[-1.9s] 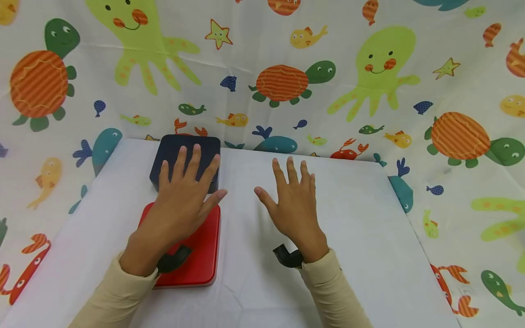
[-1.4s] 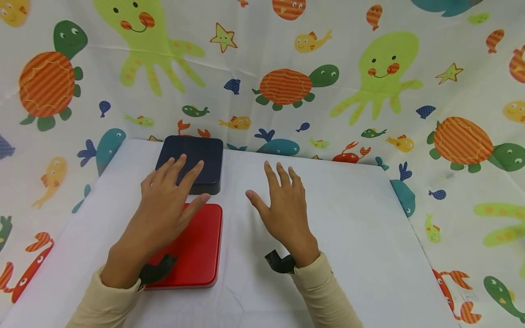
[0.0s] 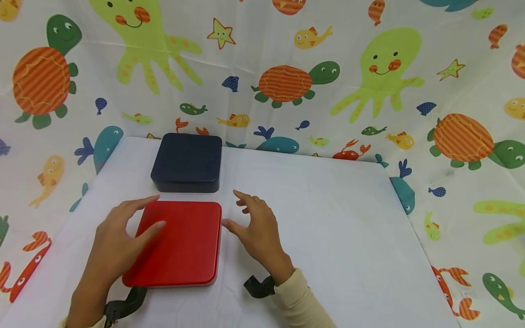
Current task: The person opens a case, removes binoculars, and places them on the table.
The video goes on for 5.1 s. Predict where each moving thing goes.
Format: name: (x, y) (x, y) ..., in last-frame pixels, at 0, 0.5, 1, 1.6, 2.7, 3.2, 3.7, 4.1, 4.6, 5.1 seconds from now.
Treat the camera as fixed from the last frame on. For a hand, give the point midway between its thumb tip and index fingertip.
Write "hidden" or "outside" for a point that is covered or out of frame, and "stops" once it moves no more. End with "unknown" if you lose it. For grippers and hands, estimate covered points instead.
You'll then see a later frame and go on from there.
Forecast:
red square lid: (176, 242) (176, 242) (176, 241) (175, 242) (215, 231) (242, 231) (267, 232) (280, 234) (282, 237) (279, 239)
left hand: (154, 212) (139, 222) (139, 228) (138, 231) (181, 220) (209, 220) (236, 222) (251, 224) (256, 228) (254, 231)
right hand: (223, 207) (214, 222) (208, 230) (208, 229) (247, 222) (271, 225) (295, 229) (307, 231) (308, 234) (306, 237)

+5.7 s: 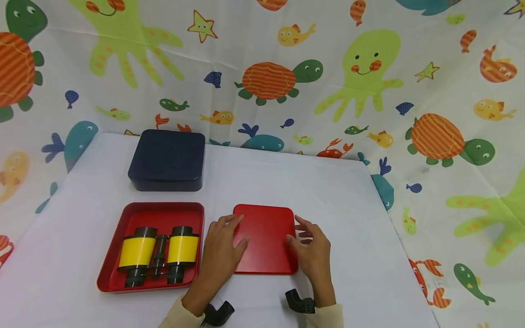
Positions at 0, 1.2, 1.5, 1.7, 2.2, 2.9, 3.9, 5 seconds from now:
yellow and black binoculars: (160, 253) (160, 253) (160, 253) (160, 253) (162, 258) (163, 247) (161, 235) (212, 224)
left hand: (241, 229) (154, 229) (139, 239) (135, 245) (134, 253) (132, 249) (126, 238) (181, 225)
right hand: (287, 227) (210, 220) (197, 229) (187, 236) (176, 246) (178, 241) (179, 230) (230, 221)

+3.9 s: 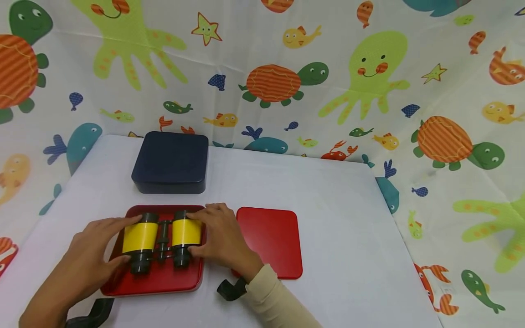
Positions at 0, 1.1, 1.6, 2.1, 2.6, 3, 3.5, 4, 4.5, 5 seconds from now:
yellow and black binoculars: (163, 239) (214, 228) (241, 229) (262, 230) (284, 232) (295, 233) (305, 232) (316, 232) (327, 234) (336, 235)
left hand: (128, 242) (183, 229) (215, 228) (237, 229) (261, 229) (273, 230) (284, 228) (296, 228) (309, 229) (319, 230)
right hand: (181, 234) (233, 225) (260, 227) (281, 229) (302, 233) (313, 235) (324, 233) (334, 233) (344, 235) (352, 236)

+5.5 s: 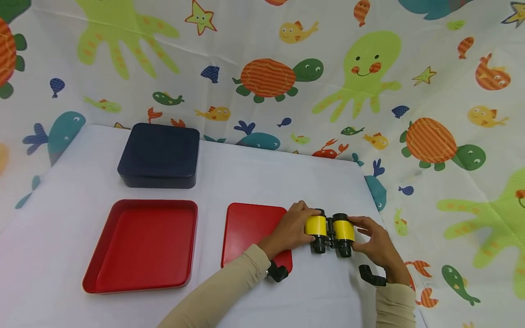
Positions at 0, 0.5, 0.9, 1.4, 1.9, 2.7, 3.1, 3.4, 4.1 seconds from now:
left hand: (315, 226) (315, 226) (309, 214) (283, 194) (245, 182) (171, 156) (142, 147) (133, 145) (131, 145)
right hand: (346, 232) (346, 231) (328, 214) (300, 188) (269, 175) (220, 158) (199, 153) (190, 152) (187, 153)

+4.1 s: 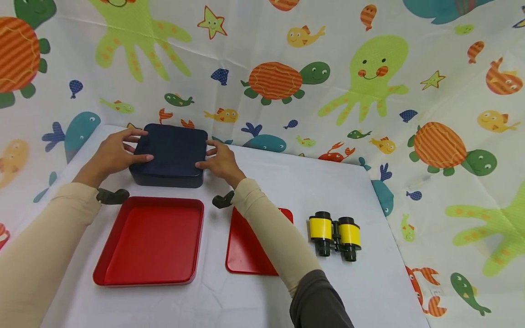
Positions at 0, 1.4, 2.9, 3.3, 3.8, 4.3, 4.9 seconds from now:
navy square lid: (170, 149) (208, 151) (255, 168) (254, 170) stops
left hand: (142, 144) (182, 149) (233, 164) (232, 166) (234, 168) (218, 151) (165, 143)
right hand: (195, 153) (230, 154) (273, 171) (272, 173) (268, 174) (235, 158) (197, 149)

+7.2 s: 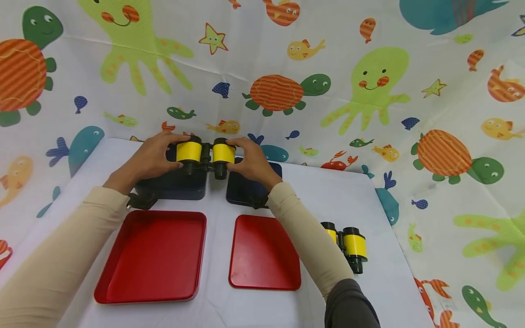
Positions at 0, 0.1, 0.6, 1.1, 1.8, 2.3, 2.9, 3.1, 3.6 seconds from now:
yellow and black binoculars: (206, 156) (215, 158) (248, 169) (276, 181) (296, 185) (309, 187) (316, 189) stops
left hand: (180, 153) (189, 154) (226, 164) (257, 175) (278, 178) (292, 181) (299, 182) stops
right hand: (221, 153) (229, 156) (262, 168) (290, 180) (311, 184) (323, 187) (328, 189) stops

